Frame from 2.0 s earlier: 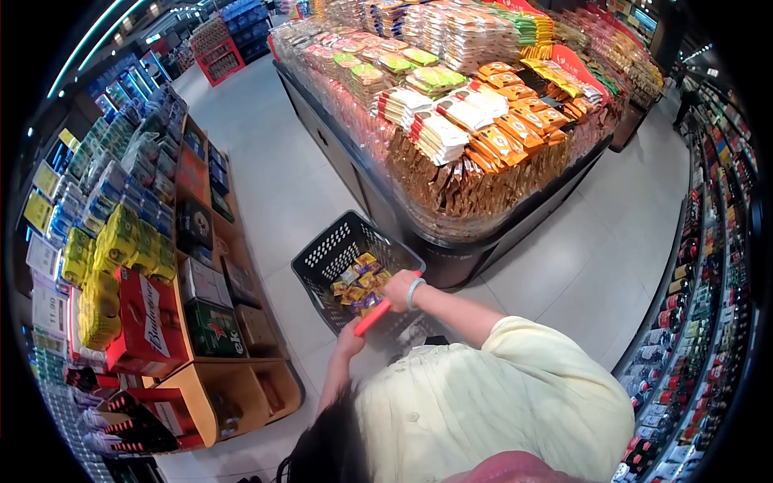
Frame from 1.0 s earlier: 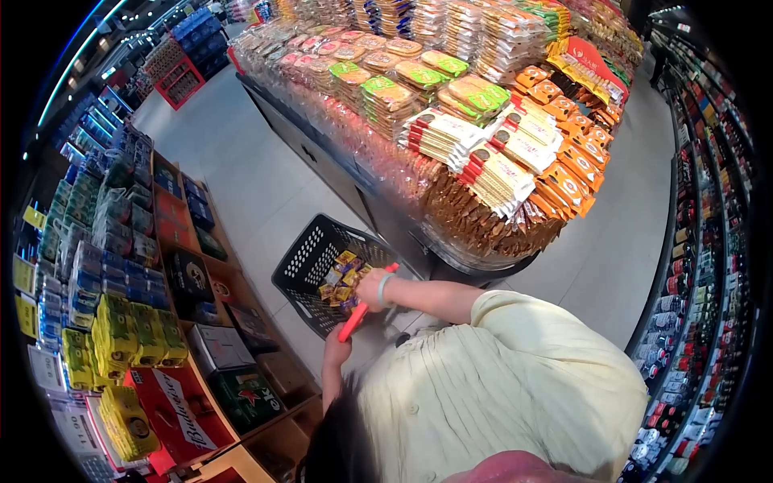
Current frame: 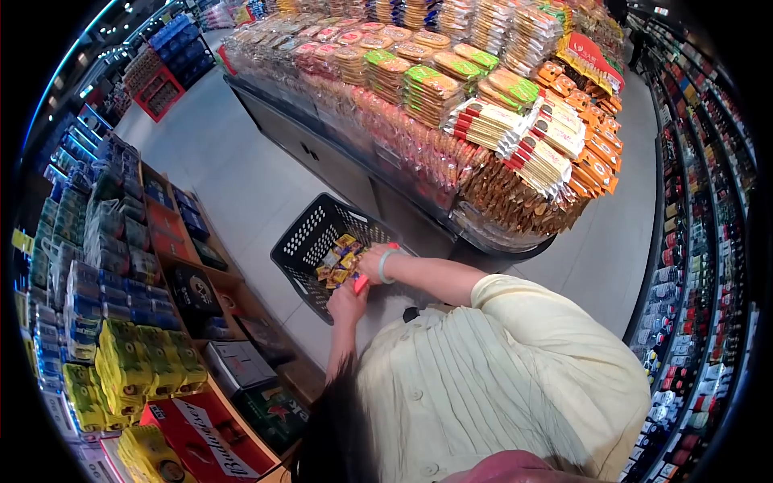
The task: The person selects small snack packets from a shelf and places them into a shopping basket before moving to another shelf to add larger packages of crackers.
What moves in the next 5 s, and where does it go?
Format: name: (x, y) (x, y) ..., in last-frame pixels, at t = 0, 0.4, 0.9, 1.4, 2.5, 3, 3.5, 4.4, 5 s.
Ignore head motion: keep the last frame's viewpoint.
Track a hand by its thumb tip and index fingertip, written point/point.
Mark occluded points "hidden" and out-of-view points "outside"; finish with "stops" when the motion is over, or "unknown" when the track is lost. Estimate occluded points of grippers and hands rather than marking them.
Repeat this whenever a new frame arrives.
black shopping basket with red handle: (331, 256) (325, 249) (327, 239) (333, 222) (410, 118) stops
stack of orange-label waffle cracker packets: (533, 36) (533, 36) (533, 36) (533, 36) (533, 36) (533, 36) (533, 44) (534, 50) (538, 53)
left hand: (366, 287)/(354, 284) (350, 284)/(340, 279) (345, 277)/(334, 274) (344, 277)/(335, 276) (509, 43)/(509, 42) (520, 52)/(521, 49) (519, 47)/(522, 44) (515, 36)/(509, 44) (519, 32)/(512, 43)
right hand: (371, 278)/(369, 269) (371, 276)/(360, 258) (535, 68)/(529, 68) (573, 36)/(575, 52) (546, 13)/(547, 39) (548, 14)/(543, 37) (553, 16)/(541, 35) (553, 17)/(542, 32) (558, 25)/(544, 36)

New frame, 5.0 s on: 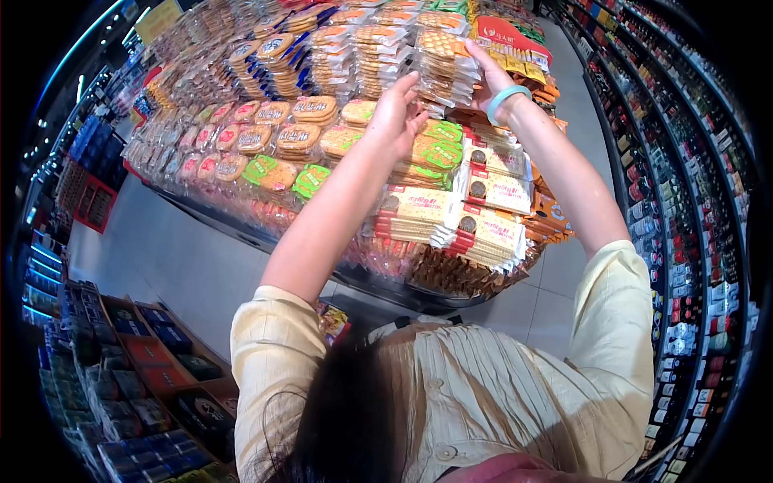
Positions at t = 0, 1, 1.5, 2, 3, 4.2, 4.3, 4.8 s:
stack of orange-label waffle cracker packets: (447, 70) (397, 107) (238, 309) (262, 348) (297, 342) (276, 375) (273, 376) (275, 361)
left hand: (417, 73)/(411, 84) (334, 101)/(346, 81) (177, 342)/(192, 304) (237, 351)/(258, 345) (287, 347)/(296, 348) (262, 375)/(270, 375) (258, 375)/(267, 376) (257, 355)/(268, 361)
right hand: (469, 39)/(452, 56) (416, 46)/(406, 71) (192, 282)/(203, 301) (251, 332)/(261, 341) (296, 333)/(301, 339) (275, 364)/(277, 370) (272, 365)/(273, 372) (271, 349)/(272, 358)

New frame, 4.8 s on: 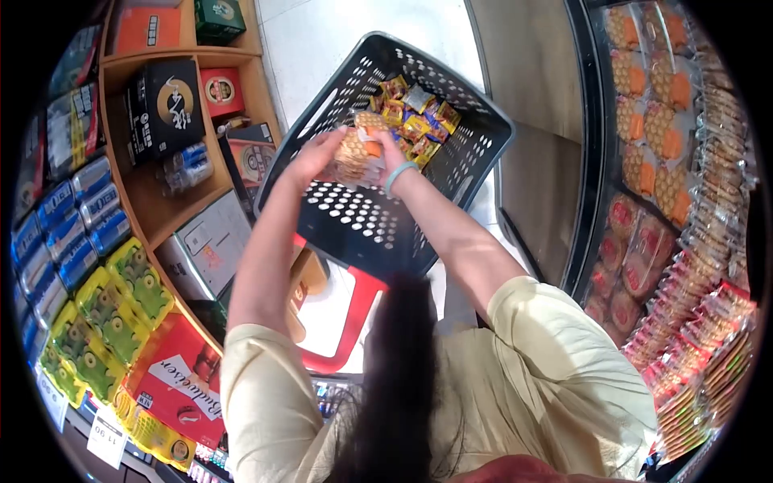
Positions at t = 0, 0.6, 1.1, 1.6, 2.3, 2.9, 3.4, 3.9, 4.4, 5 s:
stack of orange-label waffle cracker packets: (358, 150) (394, 128) (381, 117) stops
left hand: (345, 128)/(345, 138) (390, 142)/(382, 132) (362, 131)/(367, 141) (382, 142)/(370, 139) (405, 169)/(405, 168) (444, 221)/(447, 213) (541, 359)/(545, 348) (643, 427)/(643, 408) (630, 413)/(632, 399) (647, 364)/(645, 353)
right hand: (374, 130)/(355, 136) (392, 116)/(396, 126) (390, 105)/(392, 113) (385, 141)/(392, 132) (434, 133)/(430, 137) (423, 393)/(432, 367) unknown

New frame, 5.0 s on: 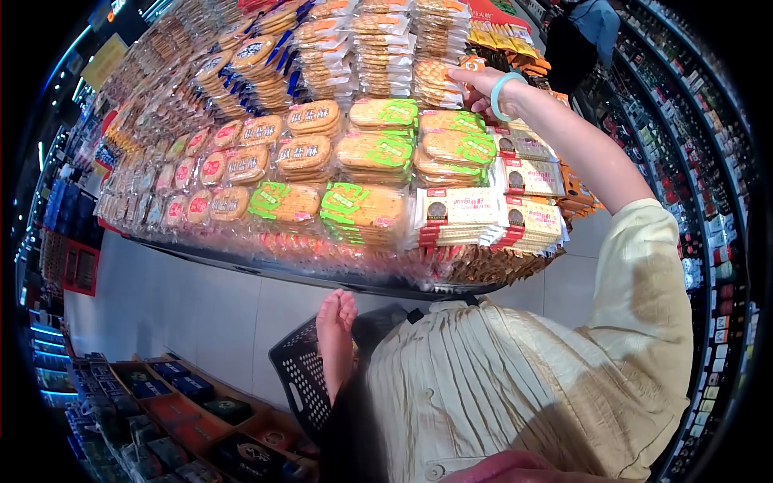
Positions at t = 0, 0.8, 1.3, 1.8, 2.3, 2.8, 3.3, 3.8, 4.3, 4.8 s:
small stack of orange-label waffle cracker packets: (437, 83) (441, 79) (454, 81) (477, 79) (364, 312) (323, 366) (346, 361) (351, 346) (339, 352) hidden
left hand: (332, 298)/(339, 292) (346, 300)/(351, 293) (356, 301)/(362, 297) (373, 307)/(382, 298) (380, 368)/(334, 329) (314, 378)/(316, 369) (343, 357)/(344, 363) (352, 350)/(356, 354) (348, 361)/(354, 362) (308, 344)/(313, 340)
right hand: (446, 71)/(464, 91) (441, 63)/(451, 78) (458, 64)/(461, 72) (493, 63)/(479, 62) (363, 341)/(345, 305) (292, 370)/(291, 355) (352, 350)/(356, 350) (363, 351)/(366, 352) (360, 365)/(365, 363) (346, 368)/(339, 357)

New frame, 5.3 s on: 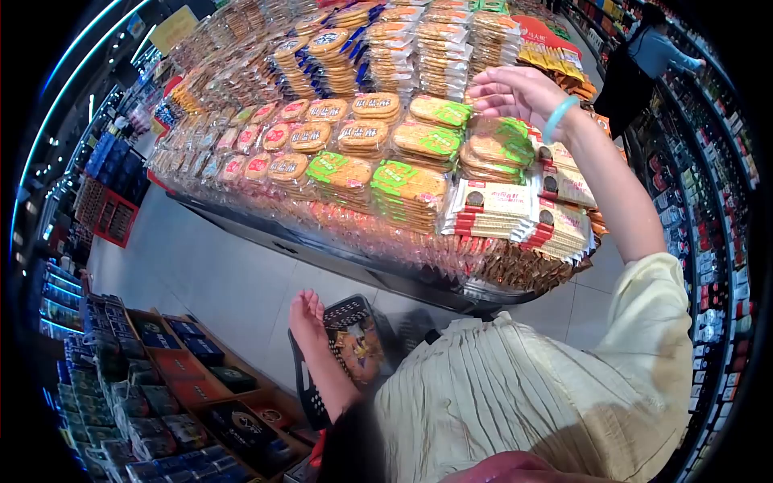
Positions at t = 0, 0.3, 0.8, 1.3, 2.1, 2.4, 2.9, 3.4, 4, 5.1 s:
left hand: (298, 297)/(302, 292) (295, 274)/(299, 265) (328, 220)/(335, 212) (424, 52)/(407, 55) (439, 57)/(419, 74) (440, 58)/(422, 76) (431, 60)/(423, 76) (419, 62)/(418, 80) (422, 61)/(421, 82) (430, 67)/(425, 83)
right hand: (485, 74)/(476, 85) (484, 50)/(485, 74) (465, 46)/(468, 71) (476, 36)/(473, 68) (480, 38)/(472, 73) (474, 30)/(468, 68) (458, 31)/(456, 63) (458, 33)/(456, 68) (466, 37)/(462, 73) (473, 36)/(463, 70)

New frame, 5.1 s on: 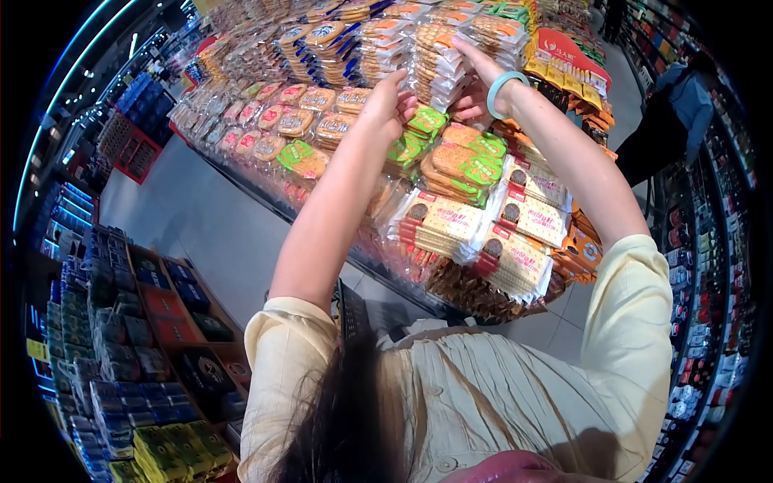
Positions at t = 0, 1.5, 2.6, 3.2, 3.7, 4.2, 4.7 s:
stack of orange-label waffle cracker packets: (437, 65) (217, 259) (309, 325) (329, 318) (338, 319) (338, 327) (336, 326)
left hand: (405, 70)/(402, 85) (194, 282)/(217, 253) (299, 331)/(317, 331) (317, 323)/(329, 321) (333, 313)/(342, 316) (332, 336)/(338, 337) (337, 333)/(332, 337)
right hand: (454, 41)/(450, 76) (207, 267)/(229, 251) (293, 314)/(308, 319) (318, 310)/(331, 311) (336, 313)/(347, 308) (341, 327)/(344, 326) (342, 320)/(345, 315)

